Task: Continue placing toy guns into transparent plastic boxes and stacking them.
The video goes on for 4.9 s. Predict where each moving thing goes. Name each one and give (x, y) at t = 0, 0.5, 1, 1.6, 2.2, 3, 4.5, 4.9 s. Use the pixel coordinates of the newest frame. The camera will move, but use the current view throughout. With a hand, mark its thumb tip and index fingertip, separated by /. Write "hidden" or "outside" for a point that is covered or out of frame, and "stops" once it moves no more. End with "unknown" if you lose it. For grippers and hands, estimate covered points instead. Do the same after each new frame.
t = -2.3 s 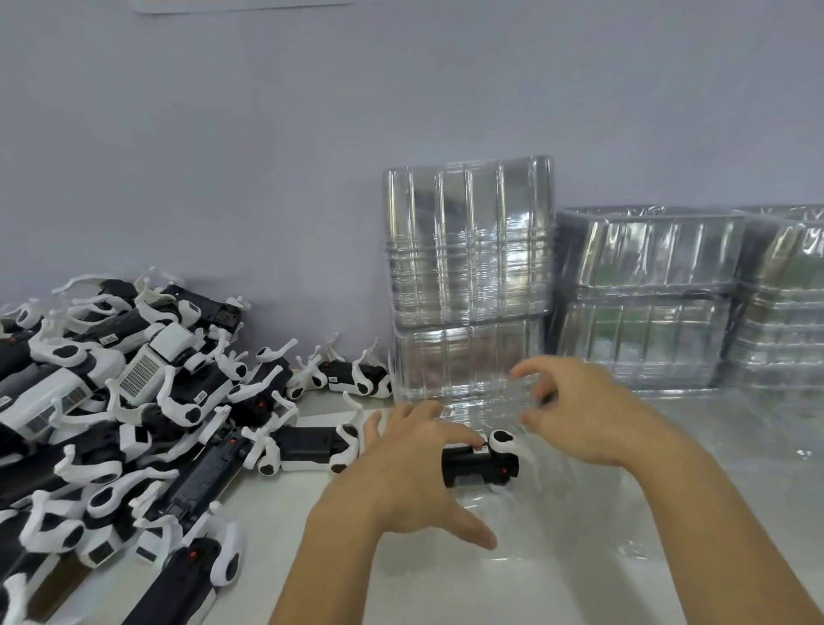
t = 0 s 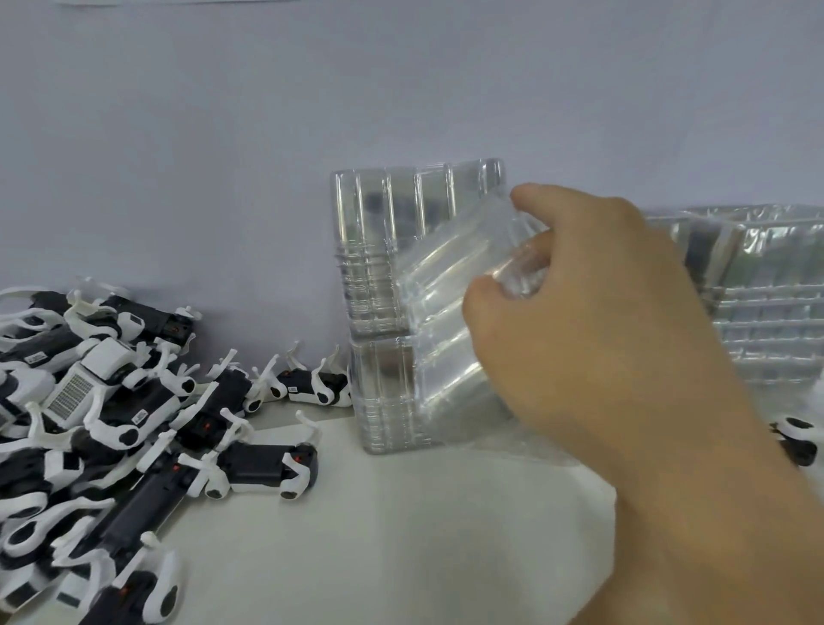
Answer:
bunch of nested clear plastic trays: hidden hidden hidden (428, 414) (408, 470) (476, 466) (660, 426) (676, 466)
clear plastic tray: hidden hidden hidden hidden hidden hidden (437, 504) (459, 513)

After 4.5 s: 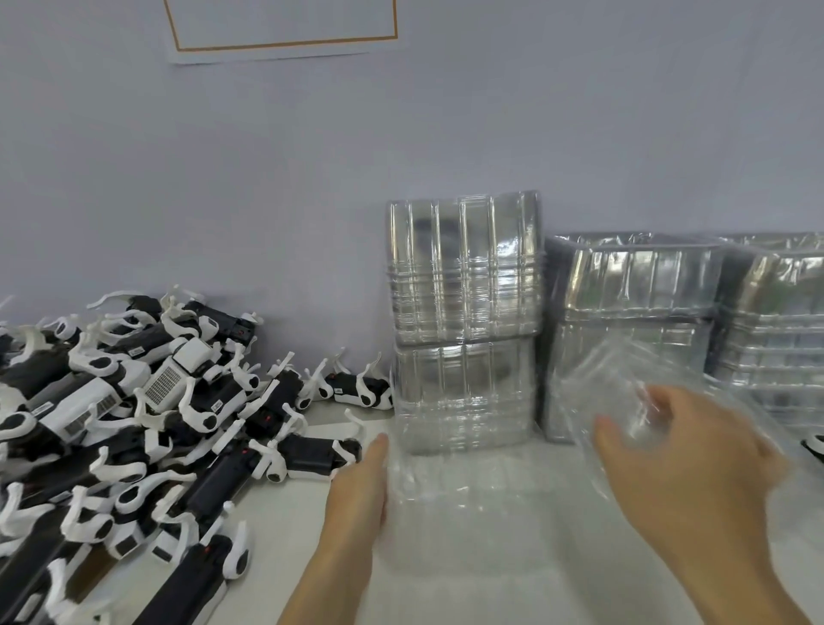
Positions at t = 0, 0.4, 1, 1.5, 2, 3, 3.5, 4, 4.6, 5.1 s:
bunch of nested clear plastic trays: (669, 432) (689, 472) (669, 492) stops
clear plastic tray: (470, 503) (490, 510) (476, 508) (470, 445) (526, 393) (461, 525) stops
black and white toy: (309, 455) (309, 455) (309, 455) (309, 455) (309, 455) (309, 455) (309, 455) (308, 448) (360, 361) (530, 411)
left hand: (385, 435)/(393, 474) (438, 461)/(410, 423) (410, 453)/(401, 422) (434, 417)/(429, 365) (470, 429)/(441, 391) (395, 454)/(406, 410) (350, 432)/(360, 409) (350, 442)/(355, 455) (343, 364)/(361, 363) (487, 462)/(514, 460)
right hand: (596, 418)/(629, 402) (594, 479)/(630, 452) (547, 448)/(545, 397) (538, 434)/(530, 404) (560, 422)/(595, 395) (514, 475)/(540, 414) (509, 466)/(544, 421) (514, 451)/(528, 406) (527, 429)/(506, 403) (550, 388)/(498, 399)

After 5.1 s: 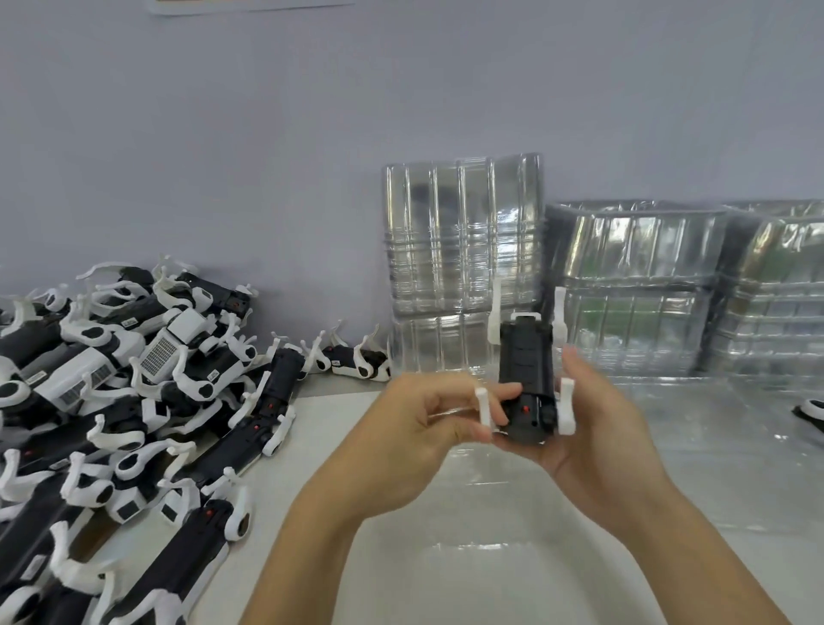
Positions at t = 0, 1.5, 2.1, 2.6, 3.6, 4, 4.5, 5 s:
clear plastic tray: (470, 487) (455, 488) stops
black and white toy: (528, 376) (434, 431) (433, 436) (435, 442) (423, 448) (420, 450) (451, 443) (446, 448)
left hand: (484, 425)/(512, 422) (392, 415)/(397, 406) (400, 416)/(404, 407) (401, 440)/(407, 414) (403, 445)/(404, 411) (401, 443)/(404, 410) stops
right hand: (548, 354)/(496, 366) (466, 442)/(462, 438) (470, 452)/(451, 433) (463, 455)/(448, 440) (423, 448)/(438, 460) (418, 447)/(408, 453) (486, 424)/(478, 410) (496, 433)/(480, 411)

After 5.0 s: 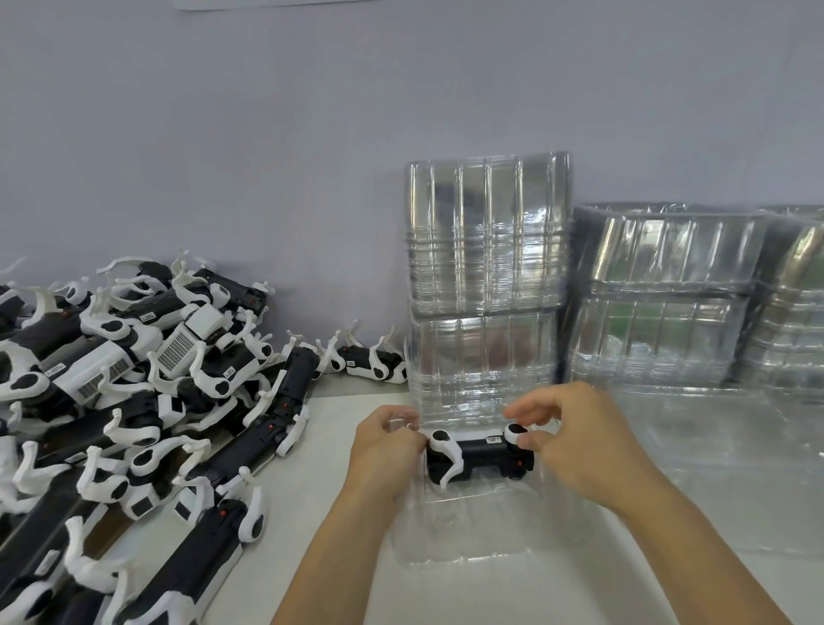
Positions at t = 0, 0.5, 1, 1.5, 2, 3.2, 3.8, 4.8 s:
clear plastic tray: (474, 496) (474, 495) (472, 497) (471, 497) (473, 497) (493, 481) (491, 469) (376, 336)
black and white toy: (479, 456) (479, 455) (462, 456) (472, 456) (476, 457) (494, 454) (491, 448) (392, 325)
left hand: (418, 442)/(421, 414) (417, 442)/(422, 414) (417, 445)/(422, 413) (419, 445)/(424, 415) (418, 442)/(421, 414) (530, 508)/(494, 422) (516, 494)/(490, 424) (330, 336)/(380, 329)
right hand: (518, 440)/(502, 417) (521, 442)/(500, 429) (425, 440)/(427, 430) (490, 423)/(468, 402) (515, 436)/(492, 423) (589, 395)/(599, 372) (589, 398)/(595, 375) (430, 388)/(427, 347)

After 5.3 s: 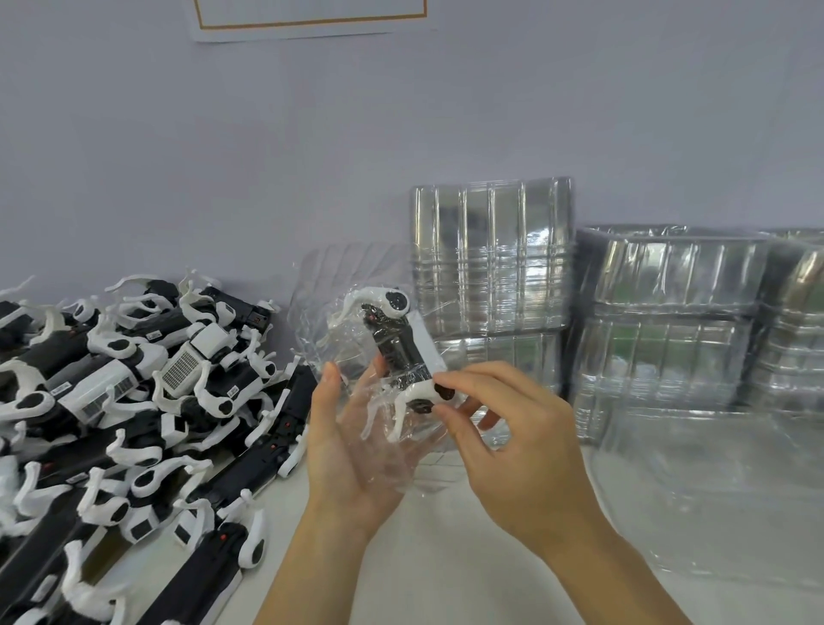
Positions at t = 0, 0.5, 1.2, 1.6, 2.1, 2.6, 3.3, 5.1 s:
bunch of nested clear plastic trays: (715, 487) (715, 487) (715, 487) (715, 487) (715, 487) (719, 480) (716, 387) (734, 303)
clear plastic tray: (384, 363) (433, 388) (460, 414) (456, 406) (492, 477) (495, 495) (517, 506) (742, 500)
black and white toy: (402, 350) (452, 371) (483, 397) (467, 391) (486, 454) (486, 467) (521, 467) (758, 471)
left hand: (351, 363)/(398, 352) (402, 375)/(432, 370) (442, 387)/(458, 386) (445, 390)/(459, 385) (511, 514)/(484, 431) (467, 417)/(460, 415) (430, 432)/(418, 420) (541, 458)/(560, 462)
right hand: (442, 404)/(437, 374) (483, 366)/(475, 363) (500, 357)/(498, 334) (513, 362)/(503, 332) (605, 459)/(631, 410) (631, 453)/(640, 453) (687, 323)/(724, 366) (605, 292)/(630, 336)

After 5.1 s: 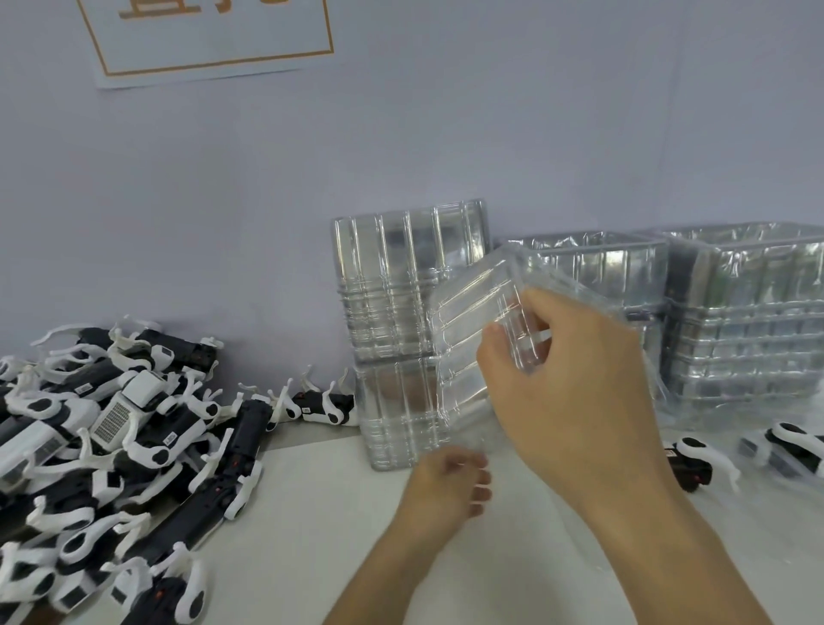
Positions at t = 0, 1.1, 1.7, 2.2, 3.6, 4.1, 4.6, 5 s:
bunch of nested clear plastic trays: (534, 348) (404, 449) (411, 441) (402, 447) (508, 379) (548, 271) (566, 220) (571, 255)
clear plastic tray: hidden hidden hidden hidden (409, 515) (410, 533) stops
left hand: (476, 472)/(495, 474) (334, 426)/(351, 432) (318, 413)/(357, 415) (329, 423)/(369, 422) (327, 479)/(319, 433) (324, 480)/(317, 431) (330, 479)/(329, 428) (329, 470)/(324, 422)
right hand: (488, 320)/(511, 361) (334, 418)/(360, 443) (355, 404)/(383, 440) (342, 410)/(372, 427) (472, 312)/(495, 330) unknown

